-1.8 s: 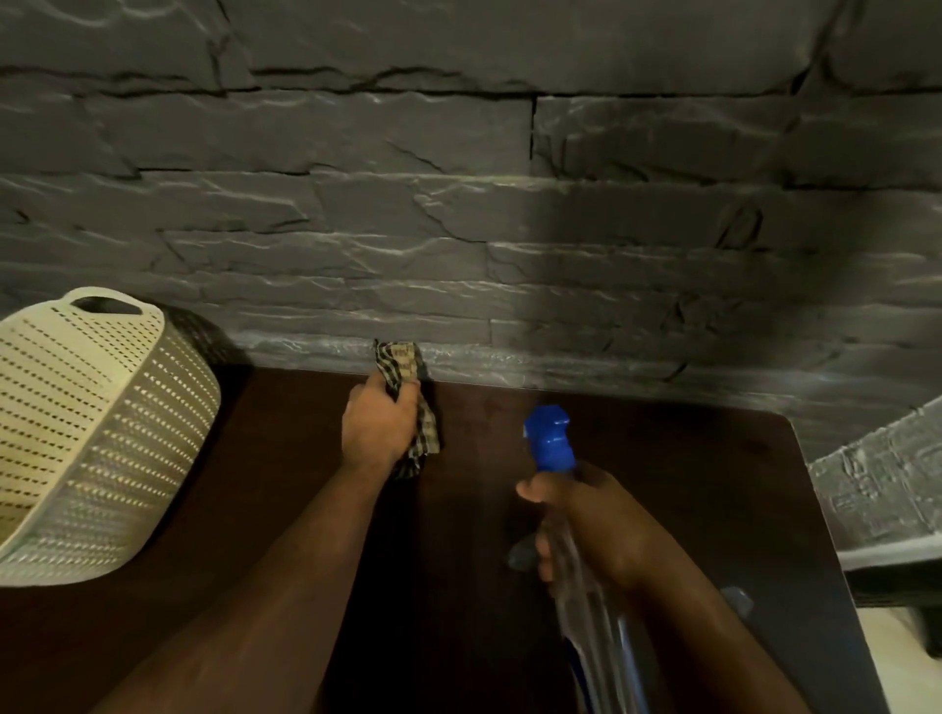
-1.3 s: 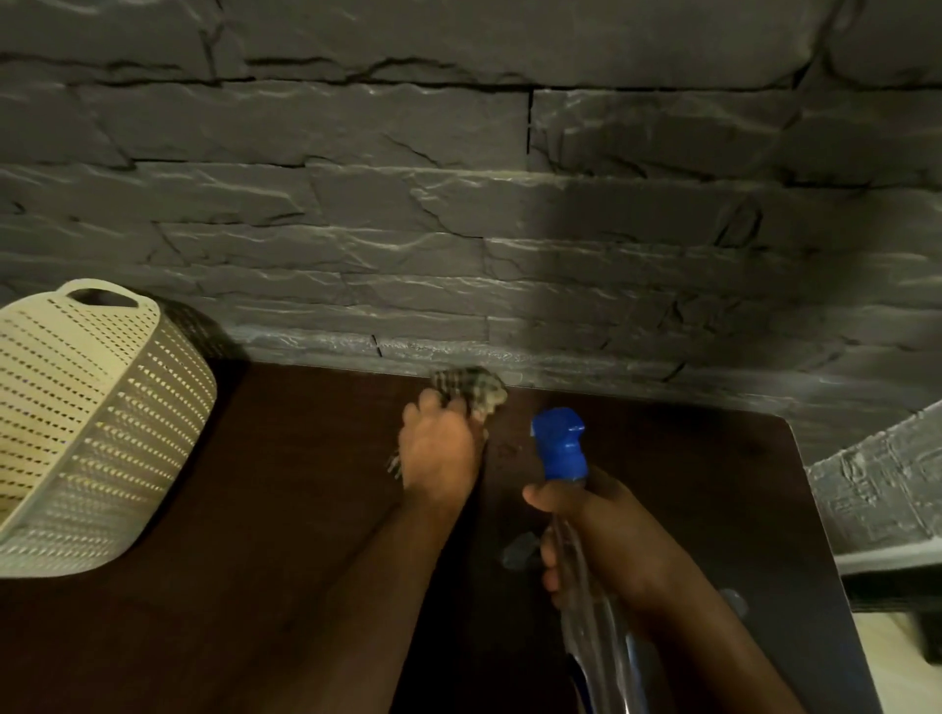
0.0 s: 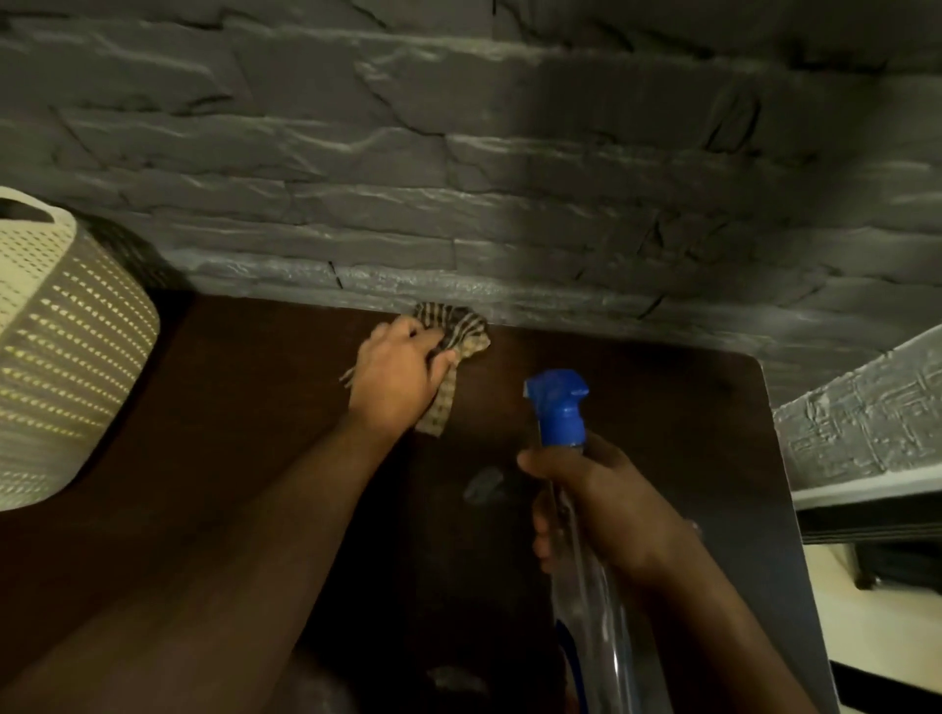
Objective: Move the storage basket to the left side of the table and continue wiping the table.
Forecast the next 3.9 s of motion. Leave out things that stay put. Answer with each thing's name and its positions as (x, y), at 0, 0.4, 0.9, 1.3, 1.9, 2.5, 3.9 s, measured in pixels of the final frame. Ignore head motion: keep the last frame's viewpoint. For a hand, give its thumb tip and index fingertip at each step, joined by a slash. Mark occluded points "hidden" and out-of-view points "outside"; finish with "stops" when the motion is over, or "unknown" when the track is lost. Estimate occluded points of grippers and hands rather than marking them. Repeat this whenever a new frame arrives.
checkered cloth: (443, 346) (419, 335) (439, 343) (467, 395) (442, 498) (465, 409) (422, 461)
clear spray bottle with blue nozzle: (580, 562) (592, 573) (563, 683) (574, 702) outside outside outside
left hand: (440, 347)/(429, 332) (420, 342)/(409, 331) (446, 344)/(437, 322) (483, 417)/(478, 390) (442, 494)/(432, 468) (482, 451)/(476, 429) (429, 475)/(417, 441)
right hand: (520, 456)/(523, 437) (533, 469)/(537, 449) (484, 577)/(493, 562) (500, 582)/(504, 562) (549, 593)/(550, 575) (508, 625)/(515, 607) outside

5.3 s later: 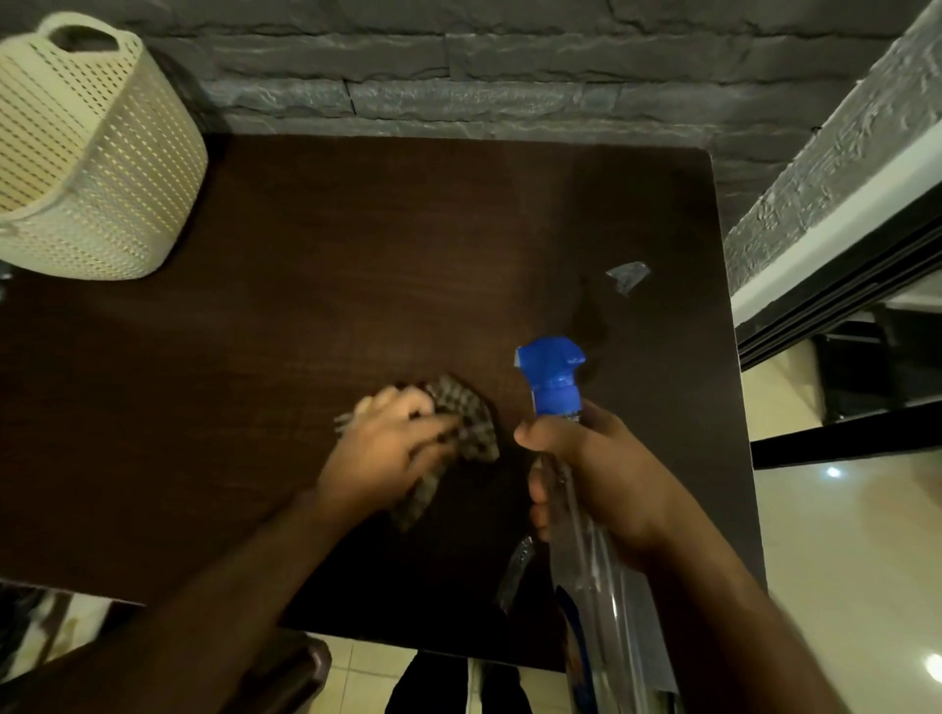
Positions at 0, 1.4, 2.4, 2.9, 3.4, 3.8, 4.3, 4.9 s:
checkered cloth: (446, 427) (426, 464) (401, 491) (401, 371) (410, 393) (465, 484) (502, 506) (478, 624)
clear spray bottle with blue nozzle: (584, 552) (533, 678) outside outside outside outside outside outside
left hand: (448, 407)/(445, 389) (421, 458)/(422, 432) (401, 491)/(396, 459) (401, 378)/(389, 349) (409, 402)/(397, 375) (467, 522)/(466, 491) (501, 529)/(500, 496) (471, 675)/(483, 630)
right hand: (513, 435)/(517, 421) (487, 538)/(495, 518) (508, 652)/(513, 620) outside outside (525, 700)/(528, 673) (536, 698)/(537, 671) (553, 674)/(553, 652)

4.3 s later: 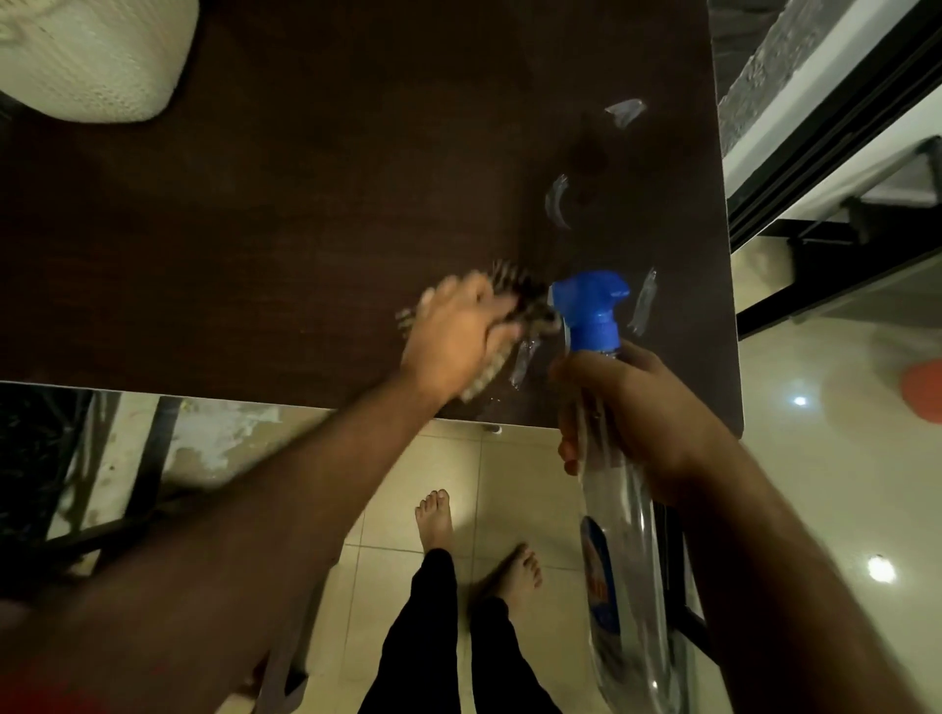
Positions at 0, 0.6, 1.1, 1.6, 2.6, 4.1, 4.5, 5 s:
checkered cloth: (511, 306) (493, 392) (515, 333) (471, 256) (498, 58) outside outside outside
clear spray bottle with blue nozzle: (612, 493) (619, 476) (614, 474) (593, 423) (565, 160) (659, 84) (673, 90) (692, 22)
left hand: (511, 322)/(508, 303) (489, 425)/(497, 402) (512, 360)/(513, 343) (478, 262)/(472, 237) (502, 54)/(492, 50) outside outside outside
right hand: (552, 367)/(552, 358) (566, 347)/(565, 342) (560, 346)/(558, 341) (539, 305)/(542, 295) (526, 69)/(528, 71) outside/(607, 15) (636, 4)/(638, 17) outside

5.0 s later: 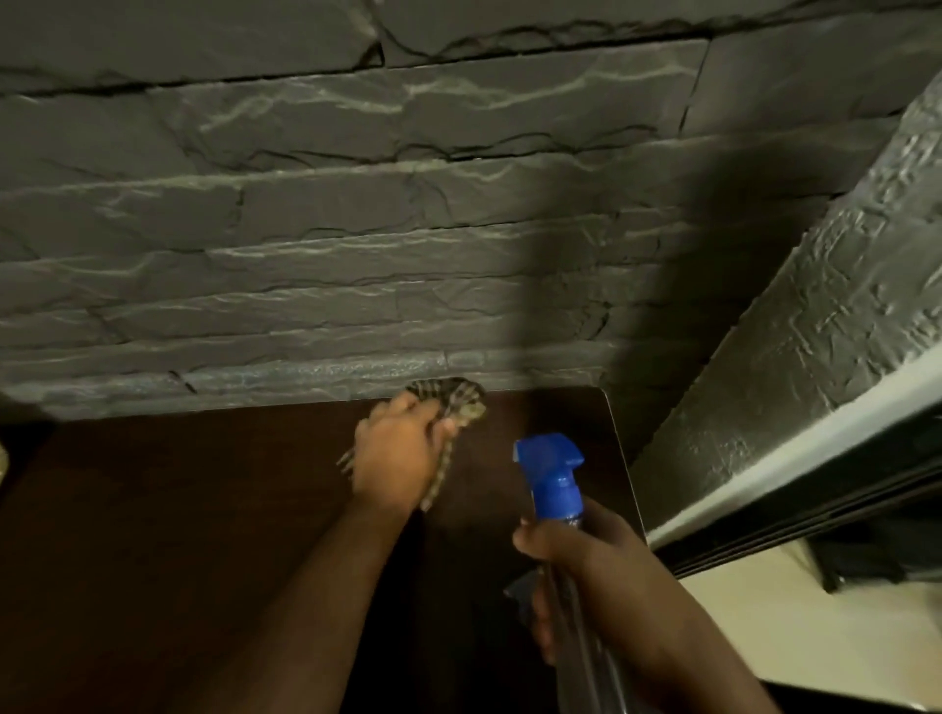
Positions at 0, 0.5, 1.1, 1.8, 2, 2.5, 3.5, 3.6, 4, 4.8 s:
checkered cloth: (445, 414) (472, 493) (417, 434) (362, 547) (396, 487) outside (395, 645) outside outside outside
clear spray bottle with blue nozzle: (578, 618) (598, 636) (590, 713) outside outside outside outside outside hidden hidden
left hand: (447, 420)/(439, 408) (456, 482)/(456, 465) (428, 458)/(423, 446) (363, 557)/(359, 533) (398, 488)/(387, 463) outside/(436, 713) (409, 679)/(403, 635) outside outside/(422, 702) outside
right hand: (514, 541)/(515, 520) (532, 583)/(524, 562) (508, 615)/(509, 601) outside outside outside outside outside outside unknown

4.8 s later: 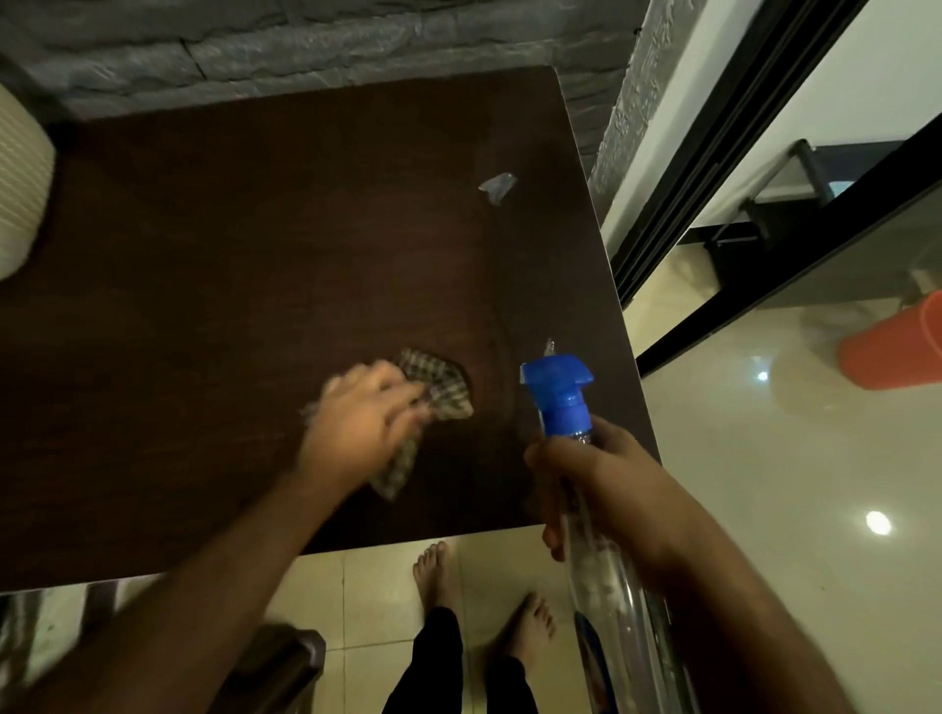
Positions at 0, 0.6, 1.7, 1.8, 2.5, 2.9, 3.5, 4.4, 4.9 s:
checkered cloth: (422, 397) (414, 327) (479, 370) (520, 447) (434, 232) (430, 134) (446, 84) (484, 102) (546, 76)
clear spray bottle with blue nozzle: (598, 562) (617, 611) (663, 685) (660, 676) (580, 397) (542, 266) (584, 142) (628, 179) (606, 178)
left hand: (424, 406)/(425, 387) (414, 336)/(402, 320) (487, 397)/(480, 376) (514, 459)/(511, 436) (437, 224)/(421, 210) (430, 125)/(419, 123) (443, 73)/(430, 77) (488, 101)/(478, 98) (544, 74)/(533, 75)
right hand: (527, 454)/(528, 438) (529, 486)/(533, 469) (574, 547)/(571, 521) (571, 542)/(563, 514) (518, 274)/(530, 269) (487, 155)/(496, 160) (546, 52)/(558, 66) (578, 97)/(581, 111) (558, 110)/(563, 104)

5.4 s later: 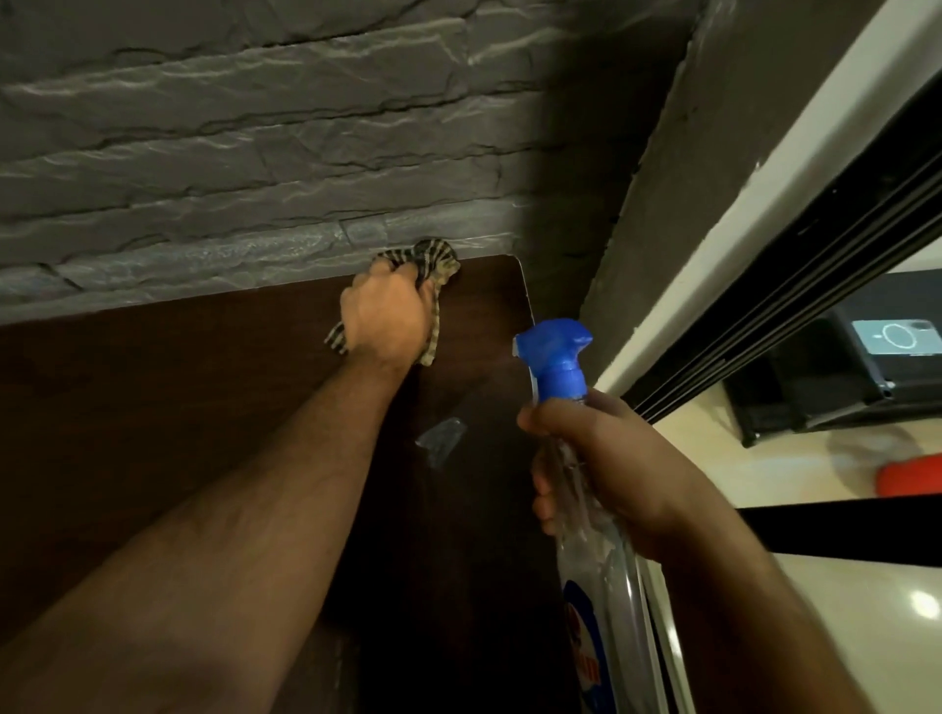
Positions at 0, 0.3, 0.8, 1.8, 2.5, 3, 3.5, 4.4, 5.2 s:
checkered cloth: (427, 277) (480, 273) (482, 286) (475, 318) (484, 345) (516, 389) (562, 410) (549, 457) (515, 436)
clear spray bottle with blue nozzle: (592, 545) (597, 546) (581, 557) (547, 671) (517, 682) outside outside outside outside
left hand: (428, 277)/(406, 278) (484, 272)/(463, 270) (488, 290)/(478, 270) (475, 321)/(478, 293) (496, 363)/(499, 333) (513, 418)/(513, 395) (532, 425)/(545, 397) (551, 470)/(555, 432) (520, 447)/(506, 413)
right hand: (520, 420)/(538, 393) (526, 424)/(539, 398) (513, 431)/(528, 403) (483, 537)/(501, 508) (469, 538)/(481, 513) (474, 580)/(490, 535) (515, 607)/(529, 570) outside/(527, 689) outside

